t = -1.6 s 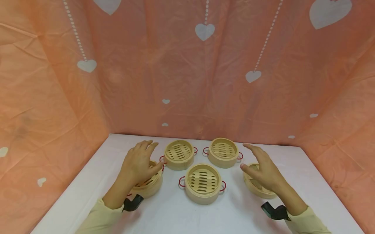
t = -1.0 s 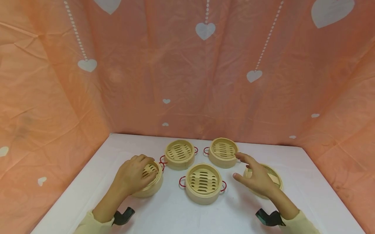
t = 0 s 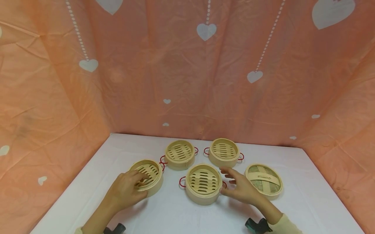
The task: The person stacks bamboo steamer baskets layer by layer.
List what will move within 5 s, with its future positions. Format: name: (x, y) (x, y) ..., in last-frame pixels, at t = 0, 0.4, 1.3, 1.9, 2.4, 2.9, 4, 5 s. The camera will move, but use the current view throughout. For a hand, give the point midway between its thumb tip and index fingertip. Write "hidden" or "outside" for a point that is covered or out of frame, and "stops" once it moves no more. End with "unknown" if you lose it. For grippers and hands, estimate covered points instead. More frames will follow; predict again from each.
bamboo steamer basket with red handles: (146, 177) (146, 177) (145, 176) (151, 169) (165, 164) (179, 164) (199, 173) (205, 175)
left hand: (145, 186) (144, 189) (142, 188) (147, 182) (159, 179) (172, 179) (190, 185) (197, 188)

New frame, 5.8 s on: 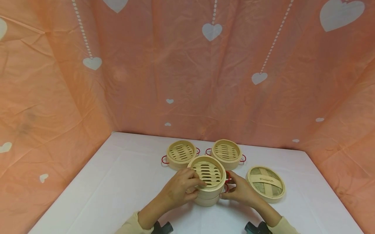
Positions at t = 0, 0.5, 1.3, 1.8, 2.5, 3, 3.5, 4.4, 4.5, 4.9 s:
bamboo steamer basket with red handles: (182, 154) (182, 154) (182, 154) (182, 154) (183, 154) (184, 154) (184, 154) (180, 149) (180, 148) (179, 146)
left hand: (199, 189) (200, 189) (182, 169) (177, 162) (178, 164) (178, 163) (178, 163) (176, 159) stops
right hand: (218, 183) (218, 183) (217, 175) stops

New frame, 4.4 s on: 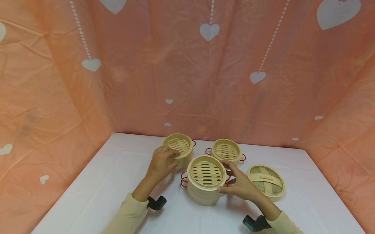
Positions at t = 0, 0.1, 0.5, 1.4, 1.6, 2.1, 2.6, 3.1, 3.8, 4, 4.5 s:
bamboo steamer basket with red handles: (178, 148) (177, 148) (176, 145) (192, 155) (198, 159) (204, 164) (207, 167) stops
left hand: (175, 159) (175, 158) (175, 156) (188, 168) (193, 172) (200, 178) (203, 180) (204, 180) (204, 181) (203, 181) (197, 170)

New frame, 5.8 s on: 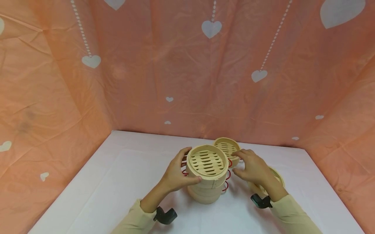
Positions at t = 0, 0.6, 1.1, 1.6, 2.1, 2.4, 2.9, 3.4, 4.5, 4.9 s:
bamboo steamer basket with red handles: (227, 150) (226, 150) (226, 150) (226, 150) (226, 150) (227, 149) (227, 147) (230, 145) (236, 135) (236, 134)
right hand: (231, 162) (224, 160) (222, 161) (220, 161) (221, 161) (222, 160) (224, 156) (228, 153) (237, 144) (237, 142)

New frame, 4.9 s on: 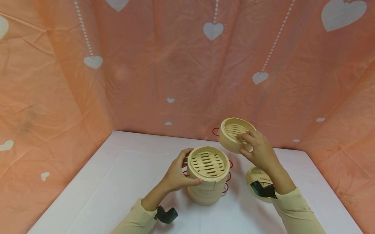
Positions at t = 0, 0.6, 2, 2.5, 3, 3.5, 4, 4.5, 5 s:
bamboo steamer basket with red handles: (237, 135) (237, 134) (222, 145) (213, 152) (211, 156) stops
left hand: (197, 165) (195, 164) (195, 164) (195, 163) (194, 164) (194, 164) (194, 164) (191, 158) (190, 155)
right hand: (238, 143) (238, 143) (225, 157) (218, 165) (215, 167) (214, 168) (213, 169) (226, 160) (242, 162)

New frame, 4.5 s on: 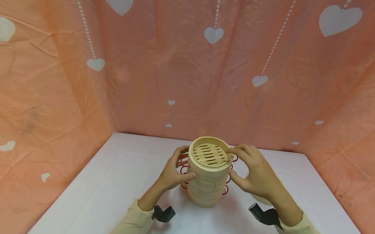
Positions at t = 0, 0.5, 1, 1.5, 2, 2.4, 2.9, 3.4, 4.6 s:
woven bamboo steamer lid: (264, 191) (264, 191) (264, 191) (264, 191) (264, 191) (264, 191) (264, 184) (265, 184) (262, 181)
left hand: (191, 160) (191, 156) (193, 154) (194, 155) stops
right hand: (226, 161) (242, 163) (245, 176) (249, 184) (250, 189) (256, 191) (257, 197) (257, 197) (258, 188)

